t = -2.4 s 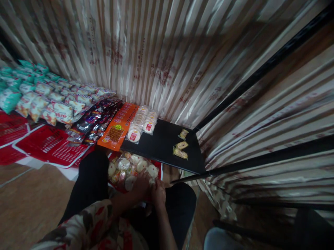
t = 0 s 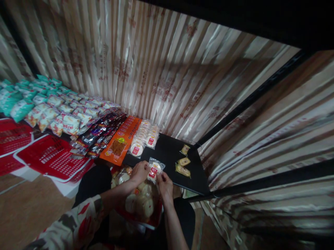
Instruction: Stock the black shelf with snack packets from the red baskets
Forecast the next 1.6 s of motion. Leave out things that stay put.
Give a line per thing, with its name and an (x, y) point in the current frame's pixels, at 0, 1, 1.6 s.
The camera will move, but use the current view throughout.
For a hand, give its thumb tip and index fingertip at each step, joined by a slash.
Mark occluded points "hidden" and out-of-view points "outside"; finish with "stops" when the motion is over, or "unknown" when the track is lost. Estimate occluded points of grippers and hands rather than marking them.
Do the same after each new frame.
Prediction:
round rice cracker packet with red label: (155, 170) (153, 148) (151, 144)
left hand: (148, 168)/(149, 168) (151, 161)/(152, 152) (151, 159)/(151, 149)
right hand: (158, 173)/(157, 172) (157, 151)/(155, 152) (155, 146)/(155, 146)

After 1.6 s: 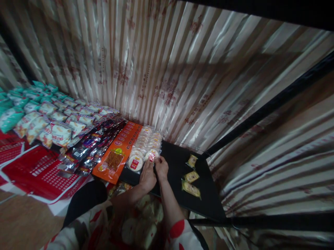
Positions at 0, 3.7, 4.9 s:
round rice cracker packet with red label: hidden (147, 194) (152, 166)
left hand: (151, 174)/(152, 161) (142, 194)/(142, 185) (149, 187)/(152, 171)

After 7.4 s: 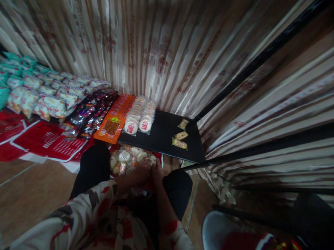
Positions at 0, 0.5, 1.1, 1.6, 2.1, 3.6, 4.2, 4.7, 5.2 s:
round rice cracker packet with red label: hidden (154, 164) (148, 165) (143, 163) (139, 151) (145, 131) (146, 129) (145, 128) (145, 126)
left hand: (150, 168)/(153, 165) (156, 173)/(159, 167) (144, 170)/(148, 164) (140, 166)/(142, 155) (137, 155)/(135, 144) (141, 144)/(145, 136) (140, 144)/(144, 136) (134, 133)/(132, 122) (135, 129)/(132, 120)

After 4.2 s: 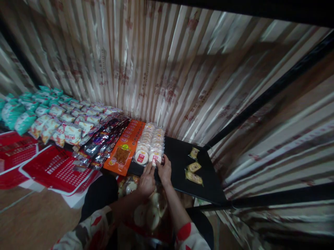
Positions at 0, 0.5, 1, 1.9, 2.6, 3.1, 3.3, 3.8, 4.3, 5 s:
left hand: (151, 178)/(155, 167) (145, 164)/(143, 152) (145, 159)/(142, 149) (154, 193)/(157, 182) (146, 212)/(151, 207) unknown
right hand: (158, 161)/(163, 155) (154, 158)/(163, 151) (152, 157)/(160, 150) (161, 182)/(161, 173) (156, 214)/(156, 204) (155, 215)/(155, 207) (154, 216)/(154, 208) (157, 212)/(155, 203) (155, 211)/(156, 199) (163, 198)/(159, 195)

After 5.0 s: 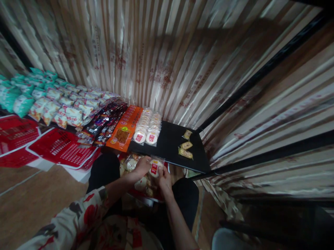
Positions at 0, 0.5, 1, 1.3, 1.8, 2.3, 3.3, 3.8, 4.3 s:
round rice cracker packet with red label: (155, 168) (151, 156) (152, 147) (152, 145) (152, 143) (152, 142) (152, 138) stops
left hand: (151, 165)/(152, 161) (146, 158)/(147, 149) (146, 149)/(148, 139) (146, 149)/(148, 139) (145, 148)/(148, 140) (146, 145)/(143, 134) (146, 145)/(144, 134) (145, 146)/(143, 134) (144, 167)/(148, 160)
right hand: (160, 166)/(156, 166) (158, 154)/(153, 152) (157, 146)/(155, 146) (156, 145)/(156, 144) (156, 143)/(157, 142) (153, 145)/(161, 138) (153, 141)/(158, 134) (152, 141)/(159, 134) (156, 162)/(154, 159)

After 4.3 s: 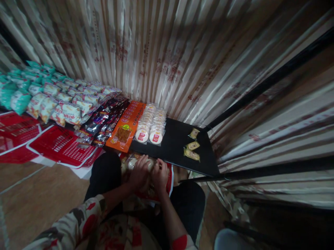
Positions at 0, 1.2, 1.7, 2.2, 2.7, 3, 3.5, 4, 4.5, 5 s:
round rice cracker packet with red label: hidden (146, 181) (145, 180) (144, 172) (141, 176) (143, 174) (150, 160) (154, 150) (156, 145) (156, 142)
left hand: (146, 169)/(150, 162) (145, 188)/(145, 178) (144, 178)/(147, 173) (146, 169)/(145, 170) (144, 173)/(143, 175) (143, 171)/(141, 175) (145, 163)/(146, 160) (148, 147)/(151, 146) (148, 142)/(150, 140) (152, 147)/(153, 140)
right hand: (159, 164)/(157, 160) (149, 179)/(149, 181) (149, 173)/(151, 173) (150, 172)/(151, 169) (147, 177)/(141, 163) (147, 177)/(145, 166) (150, 164)/(151, 162) (160, 153)/(157, 153) (161, 148)/(160, 148) (158, 146)/(160, 144)

